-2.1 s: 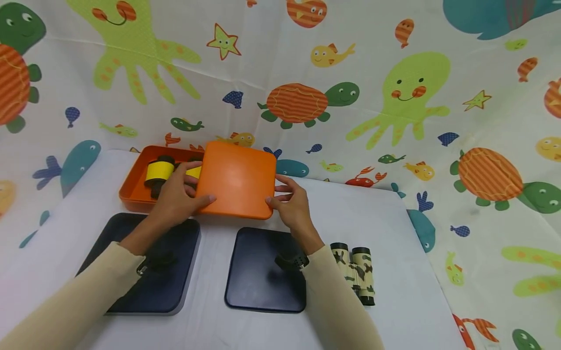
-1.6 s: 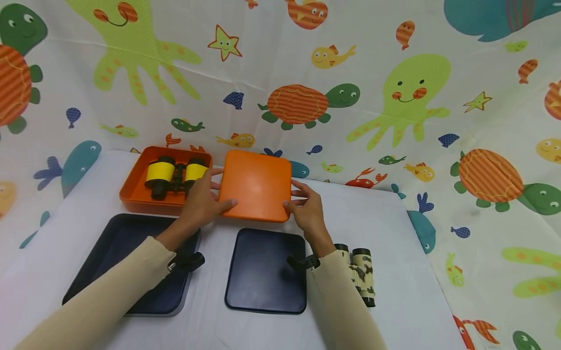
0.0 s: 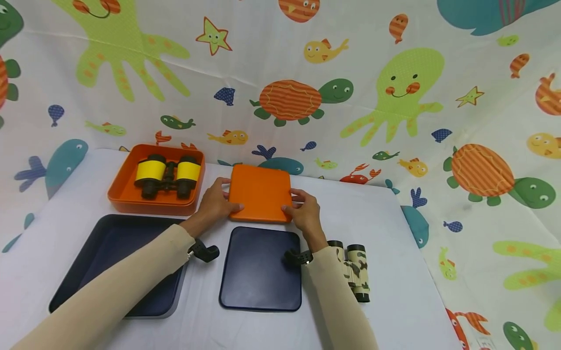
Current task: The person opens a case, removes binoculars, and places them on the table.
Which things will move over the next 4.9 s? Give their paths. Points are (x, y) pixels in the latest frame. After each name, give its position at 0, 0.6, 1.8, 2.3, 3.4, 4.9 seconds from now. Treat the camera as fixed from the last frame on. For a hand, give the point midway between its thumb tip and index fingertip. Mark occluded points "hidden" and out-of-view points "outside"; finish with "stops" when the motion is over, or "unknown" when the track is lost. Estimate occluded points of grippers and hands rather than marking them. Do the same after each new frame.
left hand: (228, 192) (227, 194) (214, 166) (171, 154) (149, 168) (141, 173)
right hand: (281, 199) (278, 199) (254, 176) (224, 173) (171, 167) (172, 170)

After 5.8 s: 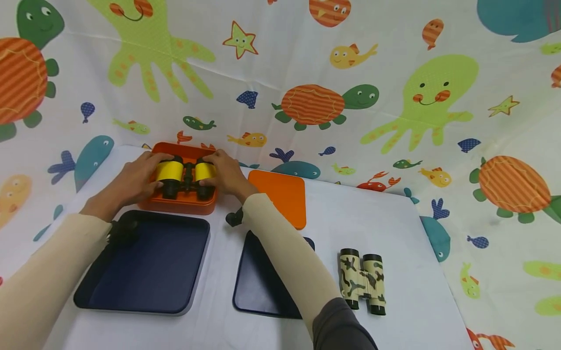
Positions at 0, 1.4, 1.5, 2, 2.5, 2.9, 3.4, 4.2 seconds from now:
yellow and black binoculars: (187, 177) (170, 178) (170, 178) (186, 182) (223, 191) (248, 197) (271, 200) (304, 211)
left hand: (161, 171) (139, 171) (138, 170) (154, 177) (191, 186) (217, 191) (241, 193) (279, 204)
right hand: (194, 170) (188, 169) (189, 168) (206, 170) (239, 181) (263, 189) (284, 195) (319, 207)

